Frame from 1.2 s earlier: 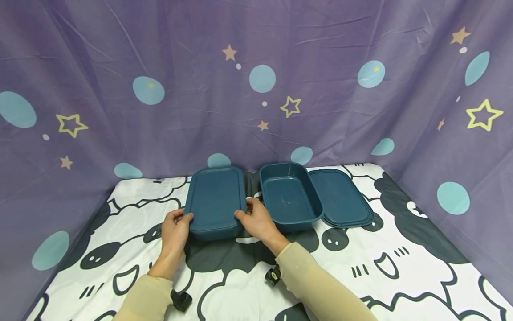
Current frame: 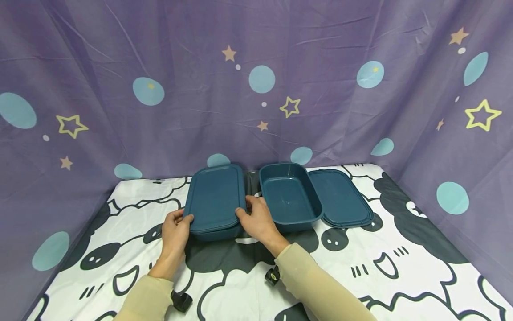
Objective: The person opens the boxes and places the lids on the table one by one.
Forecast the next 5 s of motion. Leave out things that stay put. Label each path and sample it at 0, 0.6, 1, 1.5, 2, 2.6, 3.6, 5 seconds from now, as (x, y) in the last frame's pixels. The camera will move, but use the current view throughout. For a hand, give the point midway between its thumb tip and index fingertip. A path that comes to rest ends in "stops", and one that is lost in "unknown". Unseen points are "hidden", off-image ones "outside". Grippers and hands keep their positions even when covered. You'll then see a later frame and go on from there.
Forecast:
left hand: (182, 212) (182, 213) (180, 212) (186, 209) (196, 211) (208, 217) (213, 226) (214, 228)

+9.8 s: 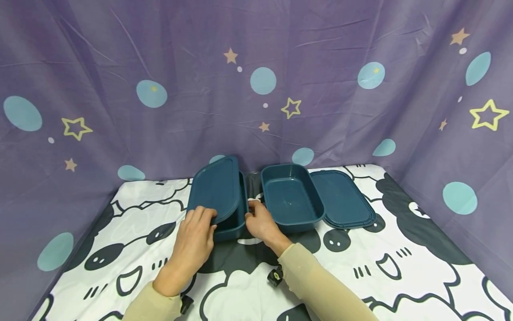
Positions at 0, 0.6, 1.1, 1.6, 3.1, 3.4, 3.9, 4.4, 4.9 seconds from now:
teal plastic lid: (215, 191) (215, 191) (214, 191) (212, 189) (208, 187) (206, 185) (204, 184) (200, 183) (197, 182)
left hand: (210, 220) (210, 220) (208, 219) (205, 218) (200, 216) (197, 215) (194, 215) (188, 214) (186, 213)

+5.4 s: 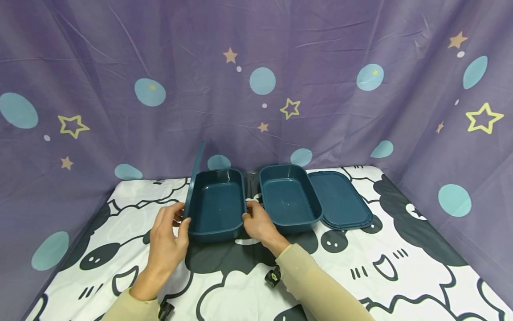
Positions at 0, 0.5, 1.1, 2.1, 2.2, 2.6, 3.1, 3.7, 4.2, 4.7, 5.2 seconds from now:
teal plastic lid: (193, 180) (189, 181) (184, 183) (178, 184) (177, 184) (175, 185) (171, 187) (168, 189) (168, 191) stops
left hand: (181, 212) (177, 212) (172, 213) (165, 213) (163, 214) (160, 215) (157, 216) (154, 217) (153, 219) stops

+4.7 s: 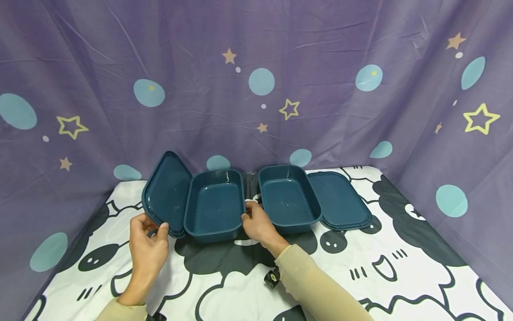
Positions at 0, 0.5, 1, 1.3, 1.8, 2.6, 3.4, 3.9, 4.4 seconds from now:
teal plastic lid: (168, 193) (168, 195) (168, 197) (169, 198) (168, 197) (166, 199) (165, 200) stops
left hand: (152, 221) (154, 222) (155, 223) (155, 223) (152, 223) (147, 223) (143, 224) (141, 224) (140, 226)

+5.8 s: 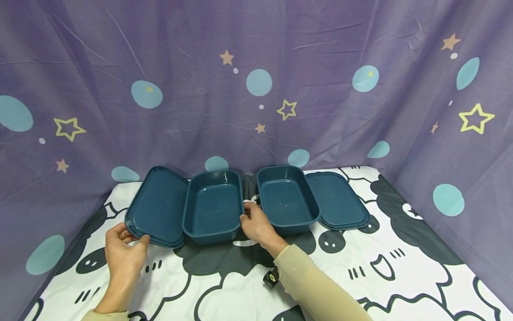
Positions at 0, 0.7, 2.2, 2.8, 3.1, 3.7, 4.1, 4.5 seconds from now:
teal plastic lid: (158, 207) (157, 209) (155, 213) (155, 214) (155, 215) (155, 218) stops
left hand: (129, 231) (126, 232) (119, 239) (119, 243) (119, 244) (121, 249) stops

